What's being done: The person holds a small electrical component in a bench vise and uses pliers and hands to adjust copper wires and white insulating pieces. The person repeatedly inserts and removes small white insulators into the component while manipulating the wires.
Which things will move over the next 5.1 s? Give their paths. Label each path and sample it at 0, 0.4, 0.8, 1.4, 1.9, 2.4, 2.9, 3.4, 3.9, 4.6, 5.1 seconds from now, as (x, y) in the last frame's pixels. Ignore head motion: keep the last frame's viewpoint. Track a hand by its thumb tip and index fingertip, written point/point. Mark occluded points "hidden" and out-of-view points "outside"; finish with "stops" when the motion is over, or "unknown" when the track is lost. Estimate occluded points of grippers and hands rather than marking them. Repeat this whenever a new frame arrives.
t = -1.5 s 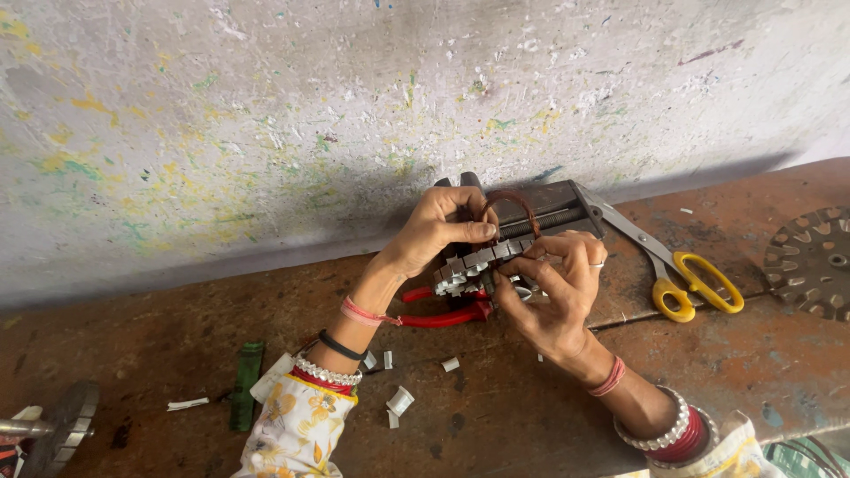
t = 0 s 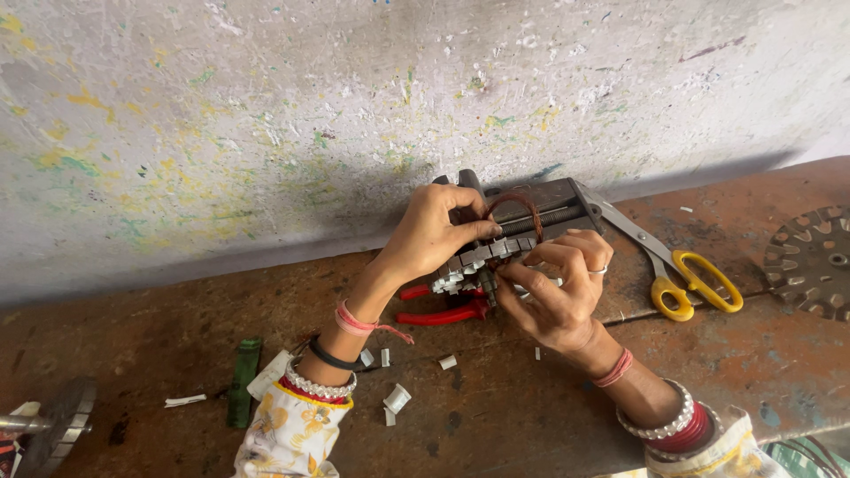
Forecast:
copper wire coil: (514, 219) (512, 221) (515, 225) (522, 237) (519, 260) (515, 264) (518, 262) (528, 273) (514, 277) (518, 274) (512, 271)
left hand: (496, 229)/(485, 226) (491, 231)/(489, 225) (494, 230)/(501, 207) (492, 229)/(502, 209) (491, 232)/(497, 213) (492, 232)/(486, 175) (494, 234)/(500, 190) (497, 233)/(504, 216) (499, 235)/(507, 224) stops
right hand: (497, 277)/(508, 269) (497, 278)/(502, 265) (518, 278)/(519, 265) (507, 214)/(480, 187) (525, 217)/(523, 210) (515, 236)/(488, 213) (524, 221)/(513, 213) (538, 233)/(540, 230) (531, 253)/(529, 258) (534, 252)/(537, 265) (534, 253)/(536, 250)

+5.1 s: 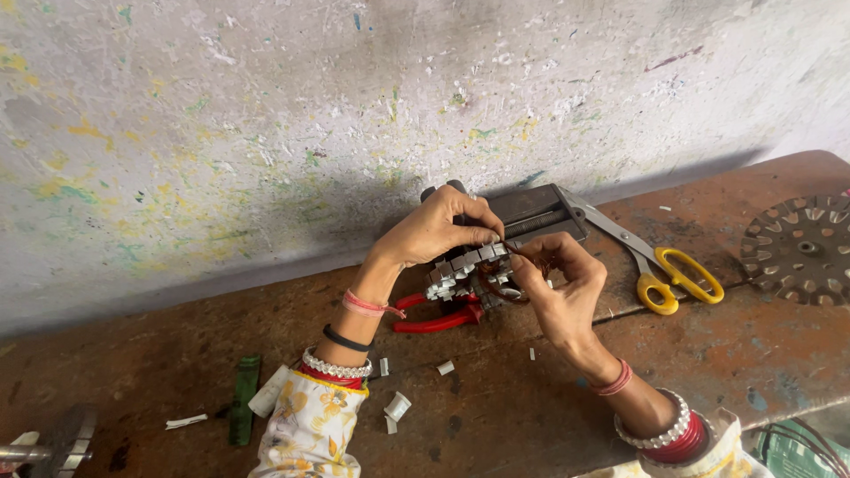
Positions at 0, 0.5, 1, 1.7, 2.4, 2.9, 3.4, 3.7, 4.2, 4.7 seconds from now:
copper wire coil: (502, 276) (500, 278) (498, 281) (495, 287) (495, 293) (493, 298) stops
left hand: (496, 242)/(501, 236) (497, 240)/(504, 234) (498, 246)/(504, 239) (498, 247)/(502, 242) (494, 245)/(502, 238) (475, 251)/(497, 234) (494, 282)/(494, 213) (494, 279)/(496, 220) (493, 278)/(495, 235) (491, 276)/(495, 238)
right hand: (522, 258)/(524, 255) (517, 261)/(523, 276) (507, 270)/(516, 238) (517, 274)/(519, 275) (515, 289)/(517, 295) (508, 291)/(511, 298) (503, 293)/(510, 299) (505, 294)/(510, 300) (505, 285)/(505, 287) (505, 293)/(508, 307)

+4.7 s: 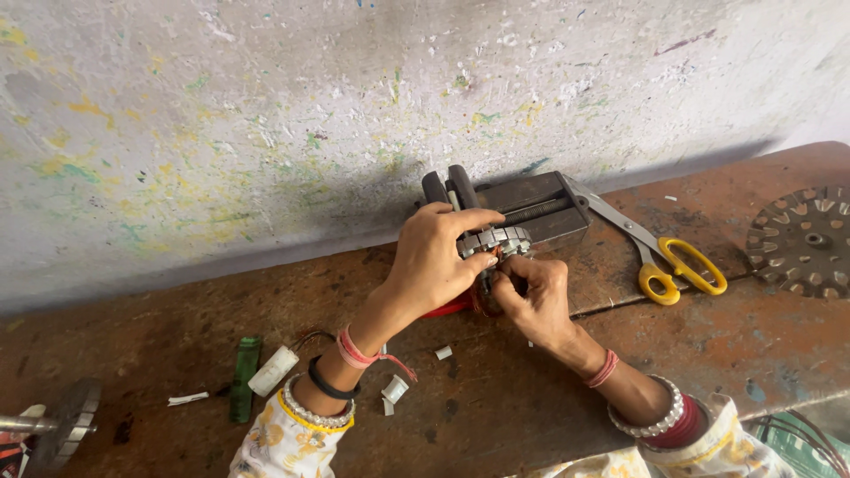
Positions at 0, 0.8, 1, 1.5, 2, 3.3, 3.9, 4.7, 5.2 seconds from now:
left hand: (489, 257)/(495, 220) (494, 253)/(489, 213) (492, 250)/(491, 215) (456, 253)/(478, 228) (487, 325)/(500, 285) (512, 363)/(543, 302) (487, 373)/(488, 326) (501, 357)/(510, 320) (523, 308)/(556, 269)
right hand: (504, 276)/(506, 290) (502, 276)/(503, 287) (502, 275)/(503, 286) (508, 272)/(508, 292) (526, 272)/(520, 288) (543, 255)/(534, 262) (499, 284)/(517, 296) (513, 280)/(512, 299) (531, 289)/(528, 302)

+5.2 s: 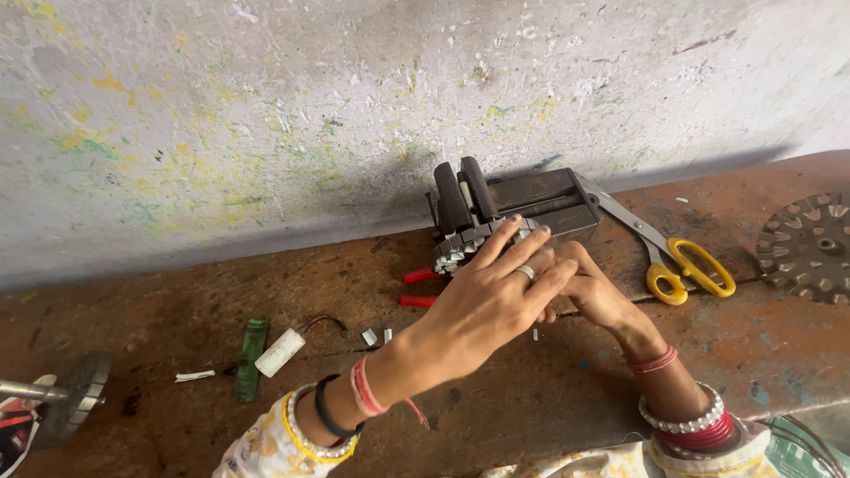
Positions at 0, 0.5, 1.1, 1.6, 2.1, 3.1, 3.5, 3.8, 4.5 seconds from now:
copper wire coil: hidden hidden hidden hidden (509, 270) (496, 276) stops
left hand: (531, 300)/(566, 261) (520, 283)/(511, 284) (527, 279)/(518, 280) (525, 274)/(528, 268) (520, 302)/(507, 301) (495, 303)/(500, 298) (500, 309)/(497, 309) stops
right hand: (539, 283)/(535, 296) (543, 288)/(544, 299) (532, 322)/(527, 315) (532, 299)/(531, 290) (525, 301)/(515, 302) (515, 313)/(506, 310) (507, 268)/(517, 263) (509, 274)/(519, 289) (530, 296)/(524, 289)

